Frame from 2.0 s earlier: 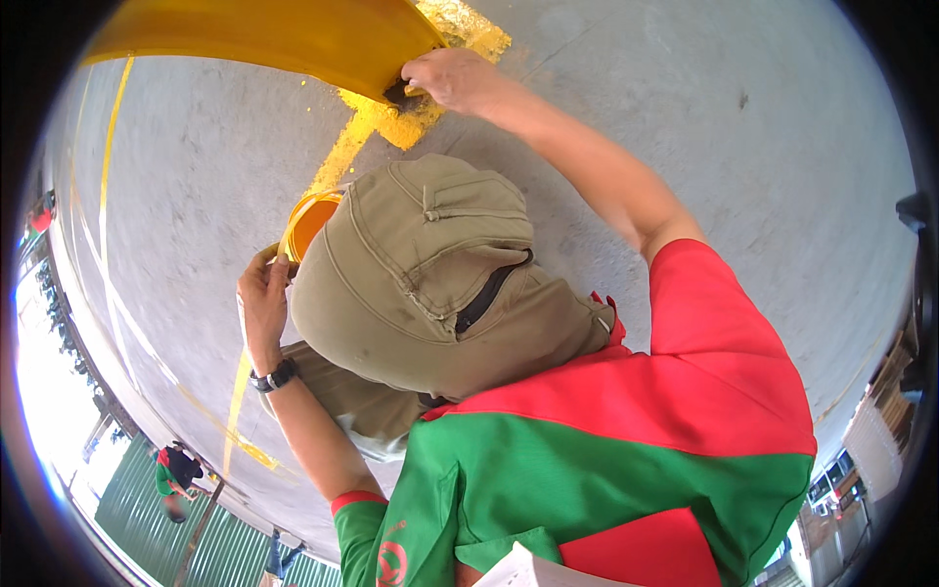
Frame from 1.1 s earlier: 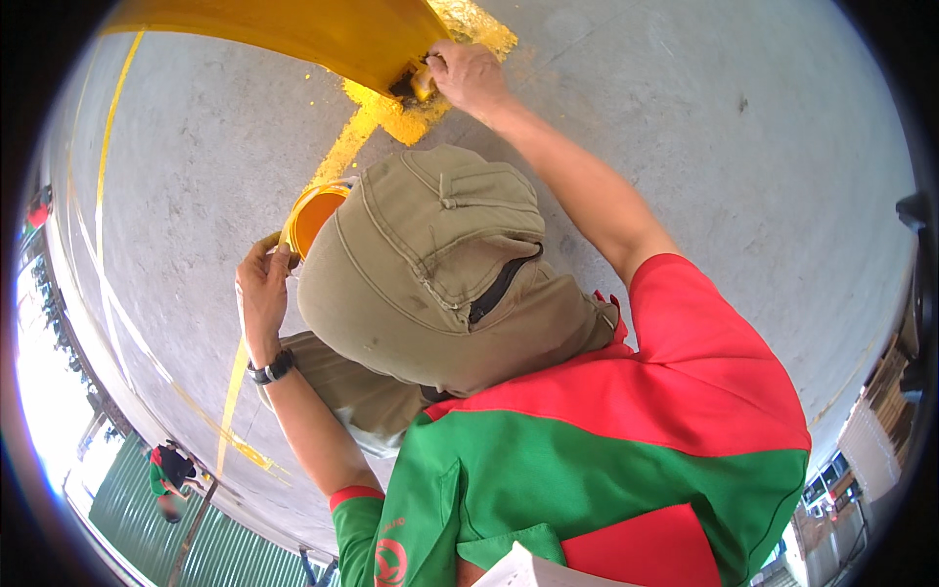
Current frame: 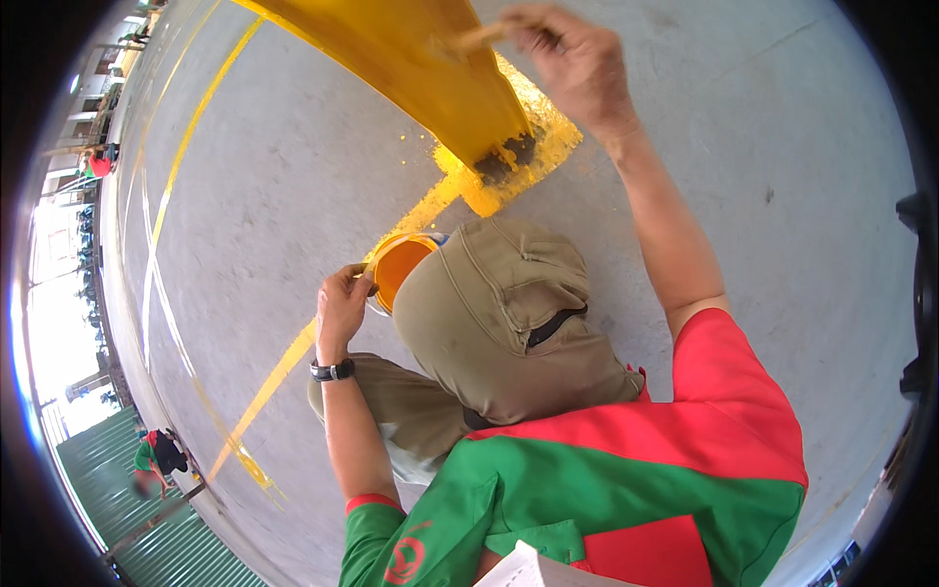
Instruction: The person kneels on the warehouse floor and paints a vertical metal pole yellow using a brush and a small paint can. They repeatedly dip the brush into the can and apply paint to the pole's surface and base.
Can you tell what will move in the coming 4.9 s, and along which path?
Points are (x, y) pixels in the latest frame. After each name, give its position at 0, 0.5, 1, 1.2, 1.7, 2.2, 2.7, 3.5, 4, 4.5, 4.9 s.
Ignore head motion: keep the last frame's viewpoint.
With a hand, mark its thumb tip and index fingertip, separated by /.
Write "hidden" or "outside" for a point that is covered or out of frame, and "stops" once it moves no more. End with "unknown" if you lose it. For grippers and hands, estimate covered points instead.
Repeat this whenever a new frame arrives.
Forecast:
wooden-handled paintbrush: (481, 35) (479, 50) (477, 65) outside (464, 59) (408, 33) hidden outside hidden outside hidden
blue can of yellow paint: (402, 271) (403, 276) (406, 279) (409, 280) (411, 281) (414, 280) (412, 281) (415, 277) (415, 282) (395, 296) (395, 289)
left hand: (368, 273)/(366, 270) (373, 271)/(373, 272) (381, 272)/(380, 274) (384, 274)/(384, 276) (385, 272)/(386, 271) (388, 271)/(388, 265) (385, 271)/(385, 266) (390, 267)/(390, 266) (393, 265)/(393, 260) (374, 275)/(376, 272) (371, 271)/(371, 272)
right hand: (510, 45)/(502, 30) outside (512, 64)/(492, 58) outside (504, 45)/(464, 42) (464, 53)/(422, 50) unknown

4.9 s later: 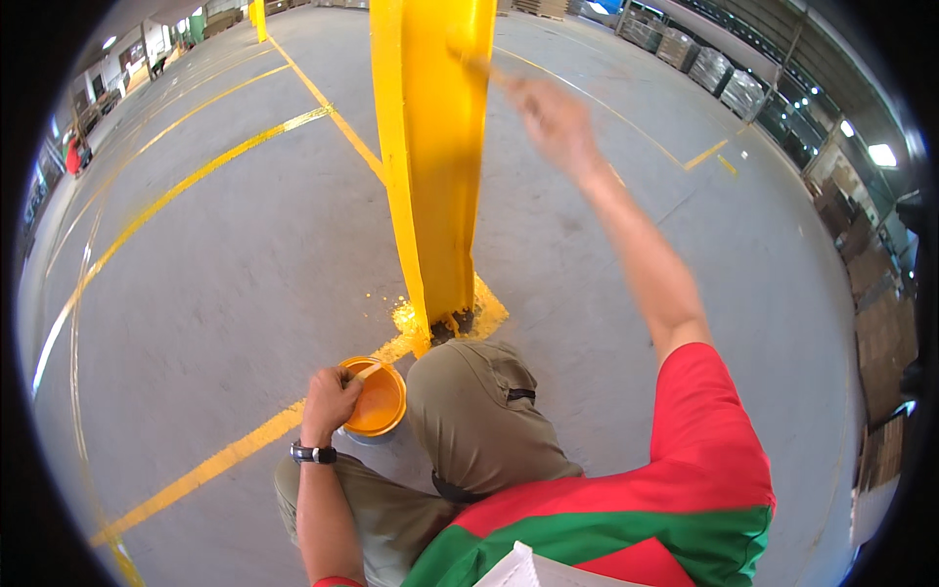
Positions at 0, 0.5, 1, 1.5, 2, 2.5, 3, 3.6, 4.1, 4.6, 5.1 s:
wooden-handled paintbrush: (491, 70) outside (467, 89) (497, 44) (276, 306) (304, 343) (305, 307) (324, 272) (352, 247) (358, 271) (381, 233)
blue can of yellow paint: (373, 401) (378, 405) (370, 406) (337, 390) (272, 343) (283, 374) (268, 343) (283, 292) (296, 282) (293, 303) (313, 284)
left hand: (357, 379)/(351, 384) (360, 382)/(354, 387) (358, 384)/(351, 387) (299, 358)/(299, 372) (250, 289)/(248, 291) (275, 303)/(276, 303) (257, 287)/(259, 291) (268, 240)/(268, 249) (299, 215)/(303, 217) (302, 227)/(308, 228) (314, 219)/(321, 220)
right hand: (522, 99)/(511, 86) outside (498, 100)/(485, 92) (553, 22)/(548, 6) (296, 286)/(287, 272) (302, 344)/(304, 339) (325, 281)/(328, 277) (357, 249)/(353, 252) (387, 213)/(382, 231) (400, 240)/(396, 253) (420, 215)/(419, 219)

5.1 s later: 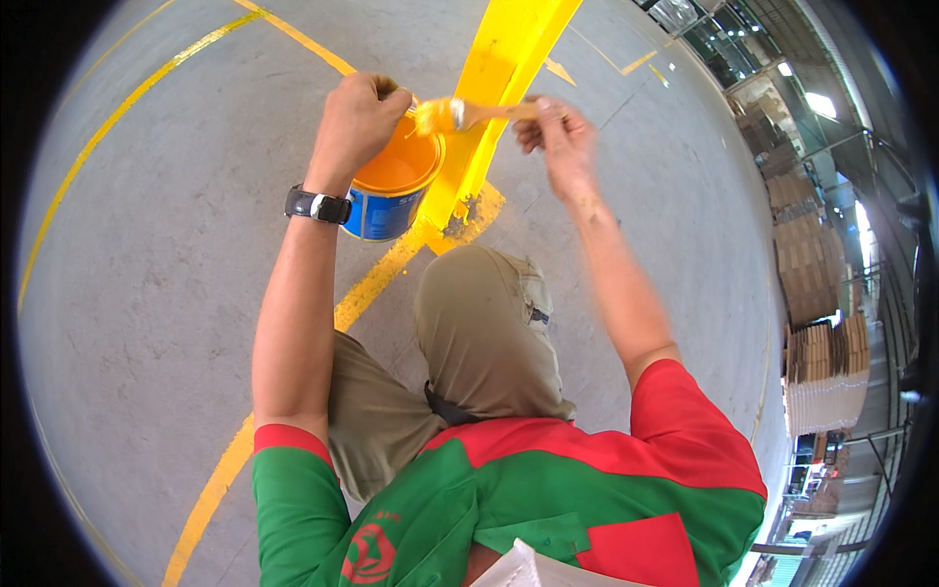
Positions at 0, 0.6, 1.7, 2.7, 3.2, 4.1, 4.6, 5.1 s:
wooden-handled paintbrush: (475, 113) (510, 48) (464, 141) outside outside hidden (485, 62) outside
blue can of yellow paint: (387, 173) (321, 200) (301, 216) (290, 214) (290, 217) (292, 220) (292, 213) (290, 221)
left hand: (402, 93)/(393, 96) (319, 123)/(314, 127) (288, 158)/(285, 160) (275, 162)/(271, 166) (274, 162)/(271, 164) (278, 166)/(274, 170) (280, 162)/(276, 166) (273, 166)/(271, 169)
right hand: (540, 100)/(523, 104) (515, 94)/(511, 77) (476, 145)/(472, 136) (576, 16)/outside outside unknown

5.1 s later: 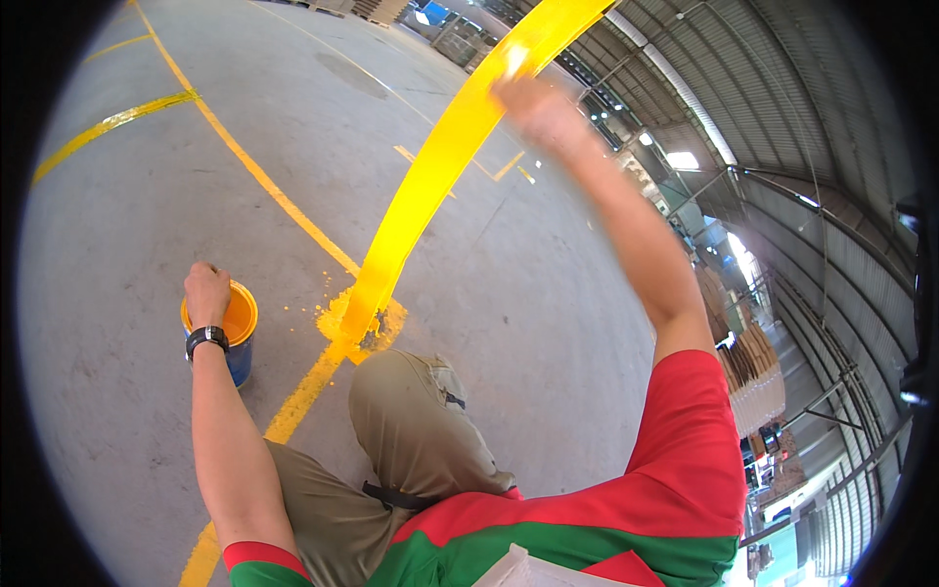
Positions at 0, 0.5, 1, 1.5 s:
wooden-handled paintbrush: (506, 70) (461, 160) (374, 305) (443, 160)
right hand: (508, 105)/(503, 93) (477, 154)/(479, 145) (378, 342)/(374, 337) (445, 175)/(451, 168)

